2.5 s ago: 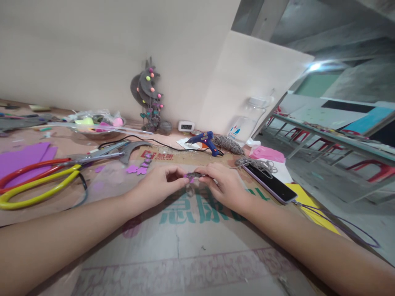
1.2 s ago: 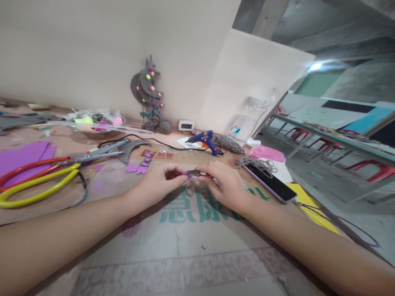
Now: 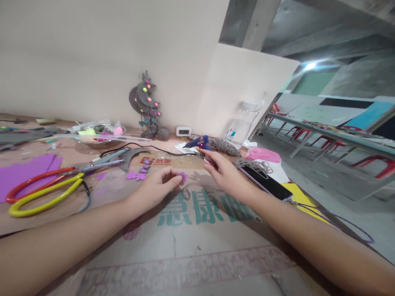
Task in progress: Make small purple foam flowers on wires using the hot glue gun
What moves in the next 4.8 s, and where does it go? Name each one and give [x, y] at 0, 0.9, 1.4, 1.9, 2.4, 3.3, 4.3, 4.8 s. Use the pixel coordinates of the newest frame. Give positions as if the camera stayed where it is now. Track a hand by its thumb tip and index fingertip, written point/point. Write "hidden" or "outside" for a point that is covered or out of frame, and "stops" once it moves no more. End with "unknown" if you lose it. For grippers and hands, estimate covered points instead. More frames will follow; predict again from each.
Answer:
small purple foam flower: [183, 178] [183, 184] [184, 184] [185, 186] [182, 178] [183, 179] [185, 174] [179, 170]
small pink thread snips: [201, 149] [208, 167] stops
left hand: [183, 177]/[182, 182] [183, 181]/[182, 188] [185, 182]/[183, 188] [185, 184]/[183, 191] [182, 176]/[182, 185] [183, 177]/[182, 184] [181, 174]/[183, 183] [177, 168]/[176, 174]
right hand: [205, 162]/[199, 151] [210, 213]/[230, 232] [222, 195]/[225, 216] [362, 284]/outside [194, 169]/[197, 174] [186, 177]/[189, 187] [189, 172]/[190, 180] [186, 179]/[184, 177]

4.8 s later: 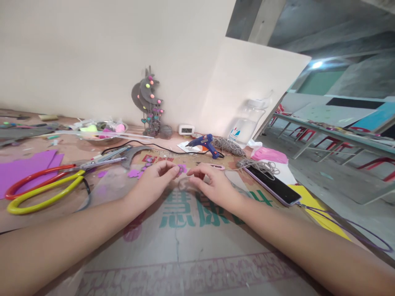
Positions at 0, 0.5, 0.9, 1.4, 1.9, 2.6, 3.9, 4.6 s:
blue hot glue gun: [205, 142] [205, 142] [205, 142] [205, 142] [205, 142] [205, 142] [219, 148] [222, 177]
right hand: [190, 179]/[188, 177] [192, 175]/[191, 174] [196, 172]/[191, 173] [192, 176]/[189, 180] [205, 162]/[205, 163] [218, 149]/[218, 145] [210, 154]/[211, 155] [214, 182]/[217, 183]

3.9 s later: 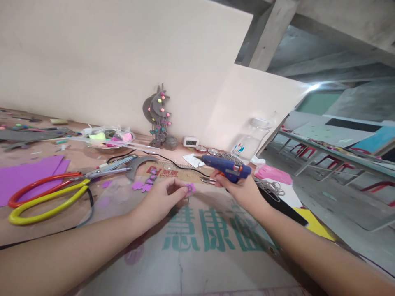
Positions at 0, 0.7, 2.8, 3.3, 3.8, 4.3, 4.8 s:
small purple foam flower: [191, 188] [192, 190] hidden hidden [169, 156] [169, 219] [169, 219]
blue hot glue gun: [226, 167] [229, 197] [228, 188] [228, 188] [227, 188] [227, 189] [218, 180]
long translucent glue stick: [117, 144] [117, 144] hidden [118, 121] [153, 160] [158, 201] [163, 201]
right hand: [217, 172]/[217, 173] [221, 203]/[223, 203] [220, 193]/[219, 195] [220, 193]/[218, 194] [220, 194]/[218, 192] [220, 194]/[216, 186] [218, 185]/[217, 177]

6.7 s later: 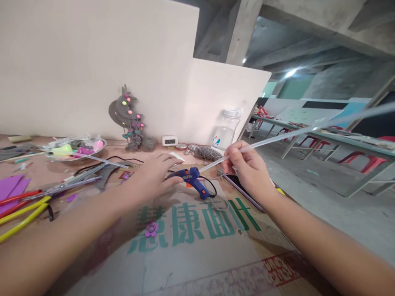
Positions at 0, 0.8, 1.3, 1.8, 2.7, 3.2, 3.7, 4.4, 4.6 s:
long translucent glue stick: [287, 136] [286, 139] [288, 148] [286, 149] [286, 150] [289, 138] [287, 133] [280, 178] [278, 185]
left hand: [181, 176]/[182, 163] [179, 177]/[184, 171] [178, 177]/[186, 169] [176, 170]/[180, 165] [177, 172]/[182, 171] [178, 173]/[181, 171] [177, 173]/[179, 172] [173, 169]/[183, 164] [170, 176]/[179, 173]
right hand: [229, 147]/[229, 156] [222, 152]/[223, 161] [221, 156]/[221, 169] [221, 156]/[220, 172] [217, 158]/[217, 167] [210, 160]/[215, 165] [206, 164]/[215, 169] [187, 188]/[187, 183] [184, 188]/[187, 183]

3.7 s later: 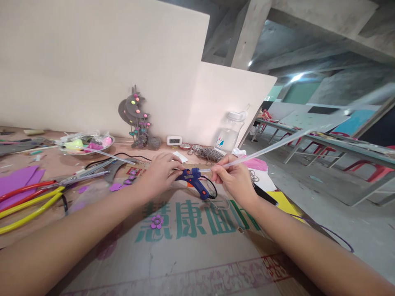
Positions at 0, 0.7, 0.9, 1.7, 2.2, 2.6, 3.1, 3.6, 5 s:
small purple foam flower: [157, 221] [157, 221] [157, 221] [161, 212] [163, 193] [160, 186] stops
blue hot glue gun: [192, 177] [190, 177] [191, 176] [200, 165] [201, 182] [200, 182] [193, 191] stops
long translucent glue stick: [290, 139] [281, 181] [279, 188] [250, 195] [251, 206] [255, 210] [250, 213] stops
left hand: [182, 171]/[185, 171] [179, 167]/[189, 163] [177, 173]/[185, 171] [158, 214]/[160, 214] [160, 197]/[160, 199] [159, 187]/[157, 192] [160, 190]/[156, 195] [157, 189]/[152, 196] [156, 191]/[153, 198]
right hand: [211, 165]/[219, 170] [191, 187]/[192, 182] [188, 186]/[191, 182] [190, 176]/[191, 178] [191, 186]/[188, 191] [190, 187]/[187, 191] [183, 198]/[188, 199] [181, 199]/[186, 200] [181, 200]/[192, 202]

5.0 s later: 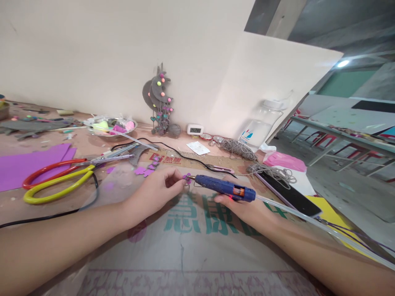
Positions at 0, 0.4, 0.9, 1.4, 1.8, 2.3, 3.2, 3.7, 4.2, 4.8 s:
blue hot glue gun: [225, 188] [225, 188] [225, 187] [226, 187] [226, 186] [226, 186] [225, 184] [225, 185] [238, 169] [211, 136]
long translucent glue stick: [315, 222] [316, 222] [306, 216] [311, 218] [313, 219] [313, 218] [313, 219] [313, 219] [330, 210] [285, 139]
right hand: [213, 194]/[224, 198] [214, 193]/[224, 197] [213, 194]/[223, 197] [214, 192]/[223, 197] [215, 191]/[223, 195] [215, 191]/[223, 195] [216, 190]/[218, 191] [214, 191]/[218, 192] [230, 173]/[228, 187] [209, 141]/[212, 143]

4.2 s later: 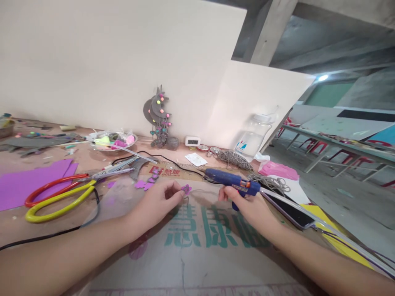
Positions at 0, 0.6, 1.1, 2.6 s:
blue hot glue gun: [233, 181] [207, 148] stops
long translucent glue stick: [315, 218] [274, 151] [263, 149] [255, 150]
right hand: [226, 185]/[225, 199] [206, 153]/[208, 155] [208, 157]/[208, 158] [213, 158]/[212, 156]

